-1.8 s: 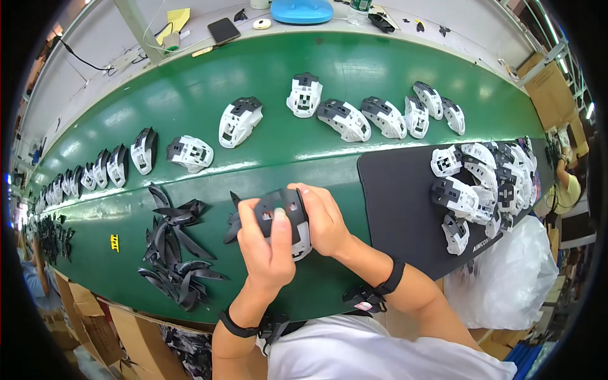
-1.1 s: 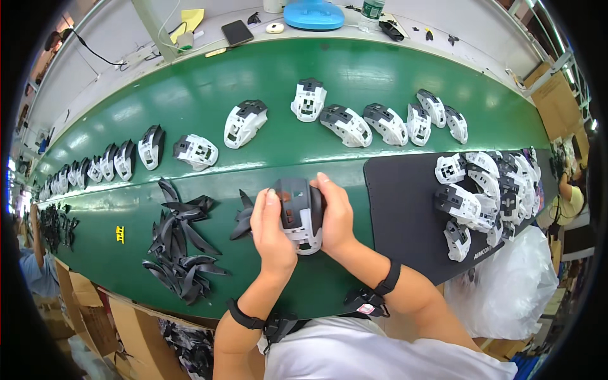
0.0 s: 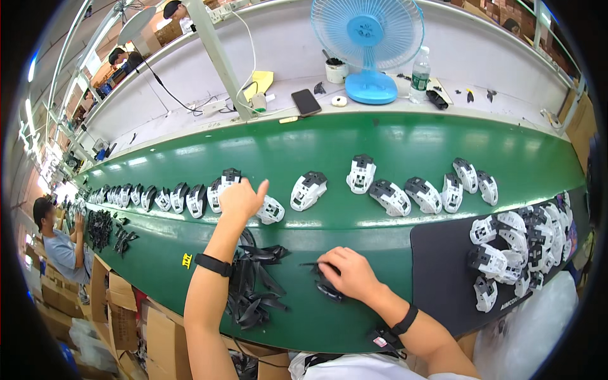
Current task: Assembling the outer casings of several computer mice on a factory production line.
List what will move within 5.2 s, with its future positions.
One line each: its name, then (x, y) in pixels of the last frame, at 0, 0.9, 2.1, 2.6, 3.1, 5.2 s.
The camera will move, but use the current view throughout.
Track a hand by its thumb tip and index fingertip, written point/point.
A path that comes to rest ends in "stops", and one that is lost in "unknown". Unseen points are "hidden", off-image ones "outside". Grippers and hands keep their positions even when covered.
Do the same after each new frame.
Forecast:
white and black mouse shell: (267, 208) (340, 245) (366, 267) (372, 272) (376, 267) (259, 192)
white and black mouse shell: (308, 190) (308, 190) (308, 190) (308, 190) (308, 190) (289, 185)
black curved side panel: (325, 269) (375, 249) (378, 257) (386, 263) (388, 261) (266, 191)
black curved side panel: (329, 290) (329, 290) hidden hidden hidden (363, 273)
left hand: (265, 183)/(242, 184) (328, 224)/(328, 213) (354, 250)/(356, 256) (367, 261)/(363, 264) (358, 249)/(363, 255) (299, 186)/(277, 175)
right hand: (324, 266)/(322, 257) (374, 234)/(372, 249) (376, 241)/(364, 252) (378, 247)/(371, 263) (380, 238)/(372, 244) (361, 287)/(357, 275)

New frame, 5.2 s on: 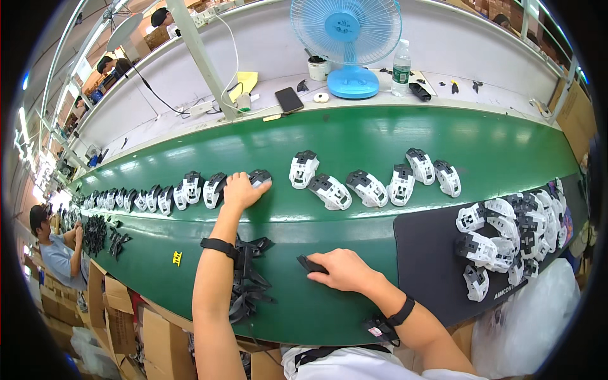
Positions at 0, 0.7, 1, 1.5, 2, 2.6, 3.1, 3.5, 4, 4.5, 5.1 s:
white and black mouse shell: (255, 182) (333, 236) (341, 246) (345, 248) (347, 249) (361, 249) (365, 250) (364, 249) (258, 187) stops
white and black mouse shell: (303, 169) (303, 169) (303, 169) (303, 169) (303, 169) (303, 169) (303, 169) (303, 169) (303, 169) (303, 169) (356, 217)
black curved side panel: (312, 265) (378, 229) (361, 237) (362, 235) (365, 238) (380, 238) (385, 240) (384, 243) (263, 182) (279, 186) (314, 194)
black curved side panel: hidden hidden hidden hidden hidden hidden hidden hidden (279, 247) (341, 250) (410, 242)
left hand: (260, 182)/(241, 173) (311, 221)/(324, 216) (321, 229)/(332, 231) (326, 235)/(333, 234) (329, 237)/(338, 236) (351, 246)/(348, 238) (353, 243)/(355, 239) (338, 233)/(349, 236) (247, 165)/(245, 169) (280, 159)/(261, 151) (366, 211)/(348, 193)
right hand: (313, 279)/(311, 267) (365, 208)/(354, 207) (356, 219)/(348, 220) (362, 221)/(356, 233) (364, 224)/(355, 237) (375, 223)/(365, 242) (372, 223)/(364, 235) (376, 222)/(366, 231) (295, 262)/(280, 246) (341, 254)/(339, 244) (407, 220)/(393, 216)

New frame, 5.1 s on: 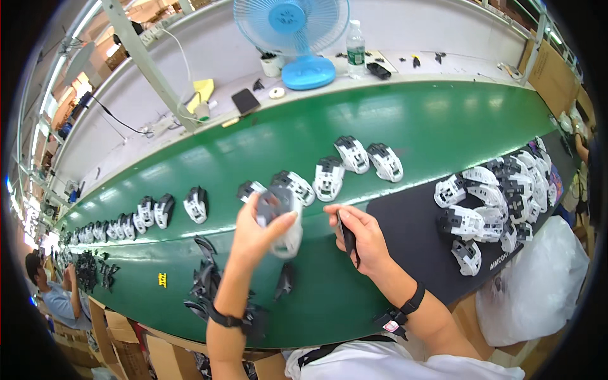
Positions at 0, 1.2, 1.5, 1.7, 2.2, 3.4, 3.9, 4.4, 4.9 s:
white and black mouse shell: (280, 220) (319, 257) (319, 254) (236, 222) (212, 209) (209, 204) stops
white and black mouse shell: (251, 191) (251, 191) (251, 191) (251, 191) (251, 191) (334, 252) (336, 252) (327, 251) (267, 226)
black curved side panel: (348, 238) (335, 249) (331, 244) (246, 213) hidden (215, 201) stops
black curved side panel: (285, 281) (285, 281) (285, 281) (285, 281) (314, 259) (349, 243) (348, 243) (334, 239) (278, 219)
left hand: (285, 214)/(270, 196) (303, 242)/(310, 245) (292, 237)/(300, 237) (229, 207)/(226, 204) (212, 185)/(192, 184) (322, 239)/(323, 235) (326, 239)/(325, 236) (309, 230)/(317, 231) (269, 203)/(249, 202)
right hand: (339, 215)/(324, 212) (341, 227)/(322, 245) (339, 227)/(325, 234) (310, 269)/(297, 259) (319, 260)/(310, 255) (350, 228)/(333, 228) (348, 227)/(335, 245) (336, 240)/(324, 238) (321, 259)/(315, 248)

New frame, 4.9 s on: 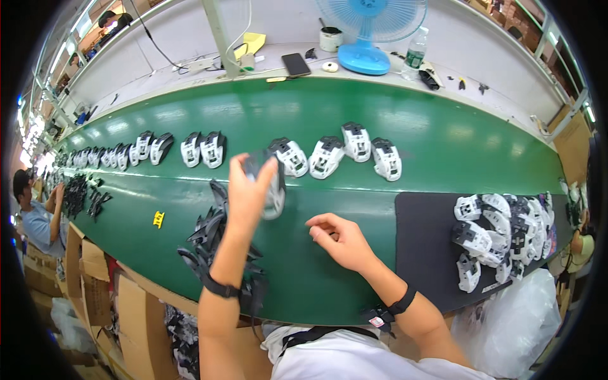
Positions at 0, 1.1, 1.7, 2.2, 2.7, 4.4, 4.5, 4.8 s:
white and black mouse shell: (267, 184) (244, 152) stops
white and black mouse shell: (289, 157) (301, 165) (358, 226) (358, 226) (360, 229) (256, 157) (257, 158) (263, 154)
black curved side panel: (280, 178) (258, 149) (258, 149) (258, 149) (258, 149) hidden hidden hidden
black curved side panel: hidden (378, 222) (386, 217) (385, 216) (380, 220) (258, 154) (258, 154) (267, 153)
black curved side panel: hidden hidden hidden hidden hidden (274, 251) (283, 250) (321, 242)
left hand: (276, 161)/(256, 157) (302, 156)/(281, 151) (347, 214)/(346, 213) (341, 214)/(344, 214) (348, 219)/(349, 218) (248, 138)/(229, 133) (246, 138)/(224, 129) (306, 155)/(277, 143)
right hand: (313, 234)/(310, 222) (362, 206)/(356, 202) (375, 204)/(363, 205) (379, 207)/(368, 205) (374, 212)/(362, 211) (293, 260)/(282, 237) (302, 257)/(289, 228) (339, 250)/(332, 225)

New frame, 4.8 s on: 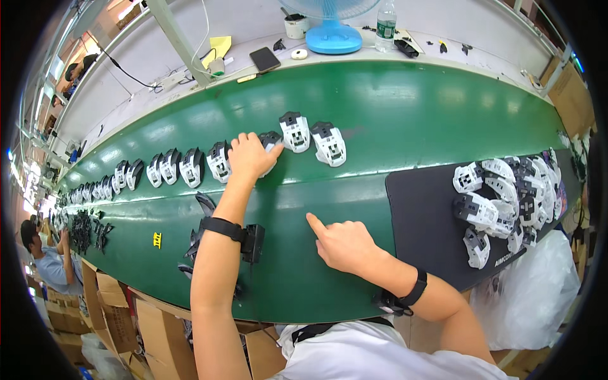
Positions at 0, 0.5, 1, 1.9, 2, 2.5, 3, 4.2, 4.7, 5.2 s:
white and black mouse shell: (268, 150) (354, 202) (347, 212) (340, 214) (342, 213) (342, 214) (342, 211) (224, 161) (235, 147) (225, 147)
black curved side panel: (304, 236) (370, 208) (356, 212) (353, 212) (354, 217) (356, 212) (352, 212) (235, 157) (244, 144) (234, 145)
bunch of black side panels: (211, 255) (211, 255) (211, 255) (211, 255) (211, 255) (211, 255) (211, 255) (211, 255) (223, 259) (242, 253)
left hand: (279, 146)/(250, 140) (329, 195)/(332, 193) (343, 212)/(332, 207) (345, 216)/(331, 214) (339, 212)/(332, 210) (348, 216)/(333, 212) (330, 204)/(330, 202) (228, 146)/(210, 145) (241, 138)/(220, 131) (218, 198)/(211, 177)
right hand: (325, 242)/(315, 217) (366, 184)/(356, 183) (356, 201)/(341, 206) (360, 205)/(344, 215) (356, 201)/(343, 212) (361, 203)/(352, 219) (352, 199)/(336, 208) (263, 268)/(239, 258) (234, 308)/(209, 279) (255, 292)/(229, 264)

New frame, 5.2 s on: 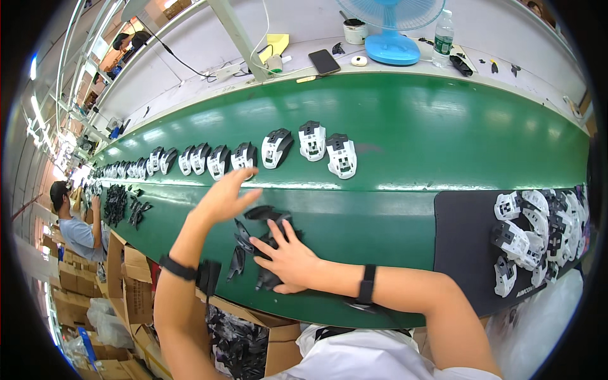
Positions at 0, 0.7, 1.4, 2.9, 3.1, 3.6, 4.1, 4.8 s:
white and black mouse shell: (312, 141) (312, 141) (312, 141) (393, 193) (395, 194) (393, 192) (394, 190) (374, 178)
black curved side panel: hidden (315, 228) (328, 221) (401, 190) (404, 189) (405, 193) (404, 189) (380, 170)
bunch of black side panels: (274, 249) (371, 267) (379, 262) stops
left hand: (259, 193)/(253, 172) (308, 253)/(315, 227) (319, 215)/(323, 201) (383, 181)/(377, 177) (389, 187)/(377, 181) (371, 172)/(378, 175) (369, 166)/(377, 173) (345, 160)/(365, 158)
right hand: (280, 289)/(259, 258) (368, 267)/(364, 230) (340, 221)/(336, 202) (406, 171)/(391, 179) (409, 176)/(396, 188) (411, 171)/(393, 180) (406, 163)/(389, 172) (382, 194)/(368, 167)

